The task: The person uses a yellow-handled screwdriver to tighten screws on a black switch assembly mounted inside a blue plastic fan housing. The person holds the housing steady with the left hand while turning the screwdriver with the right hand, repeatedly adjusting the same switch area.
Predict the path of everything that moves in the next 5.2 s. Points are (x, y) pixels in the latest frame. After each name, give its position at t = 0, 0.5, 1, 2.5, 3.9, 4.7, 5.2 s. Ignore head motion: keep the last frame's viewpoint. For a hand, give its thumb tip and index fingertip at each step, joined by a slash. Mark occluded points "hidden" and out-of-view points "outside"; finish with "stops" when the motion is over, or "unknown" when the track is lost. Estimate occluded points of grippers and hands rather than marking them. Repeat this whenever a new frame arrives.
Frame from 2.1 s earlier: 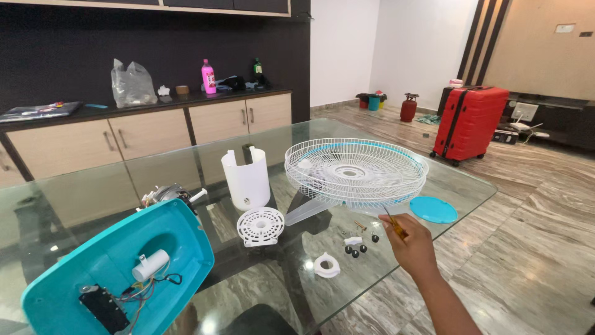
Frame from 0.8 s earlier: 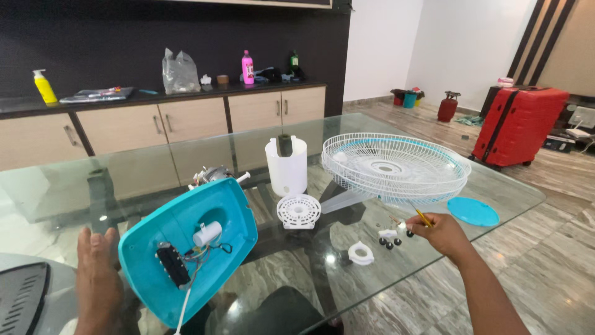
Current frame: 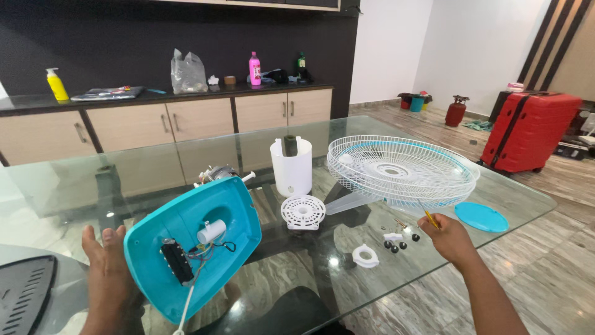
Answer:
yellow-handled screwdriver: (430, 218) (442, 222) (447, 211) (205, 275) (201, 281) (189, 289) (192, 285)
left hand: (104, 229)/(89, 226) (87, 236)/(77, 219) (99, 240)/(120, 224) (164, 264)/(168, 273) (164, 264)/(168, 282) (160, 264)/(172, 273) (161, 264)/(167, 282)
right hand: (420, 222)/(423, 229) (429, 229)/(427, 233) (435, 218)/(434, 223) (192, 287)/(194, 279) (191, 291)/(198, 282) stops

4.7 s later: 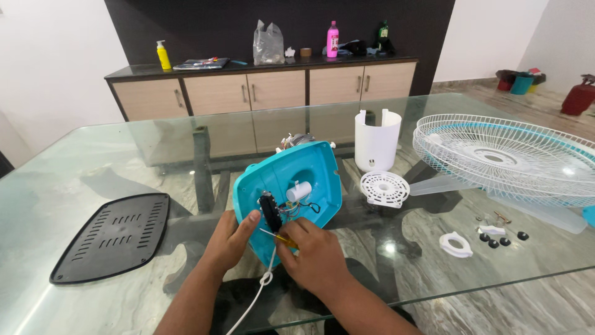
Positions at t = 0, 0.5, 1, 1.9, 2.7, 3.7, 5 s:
left hand: (256, 213)/(262, 223) (257, 213)/(258, 230) (258, 213)/(257, 231) (258, 213)/(256, 232) (260, 212)/(257, 231) (243, 213)/(248, 208) (250, 215)/(252, 208)

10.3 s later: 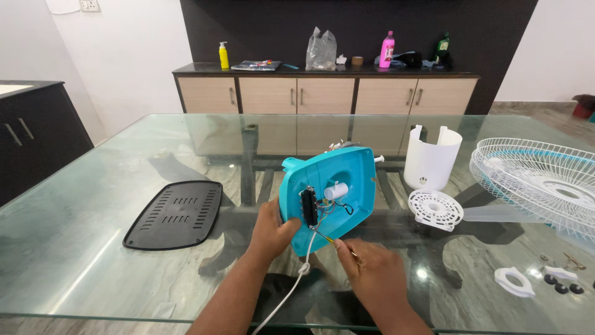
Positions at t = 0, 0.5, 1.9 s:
left hand: (296, 222)/(296, 213) (309, 217)/(303, 205) (306, 218)/(302, 210)
right hand: (337, 247)/(343, 249) (339, 251)/(345, 242) (337, 246)/(332, 239)

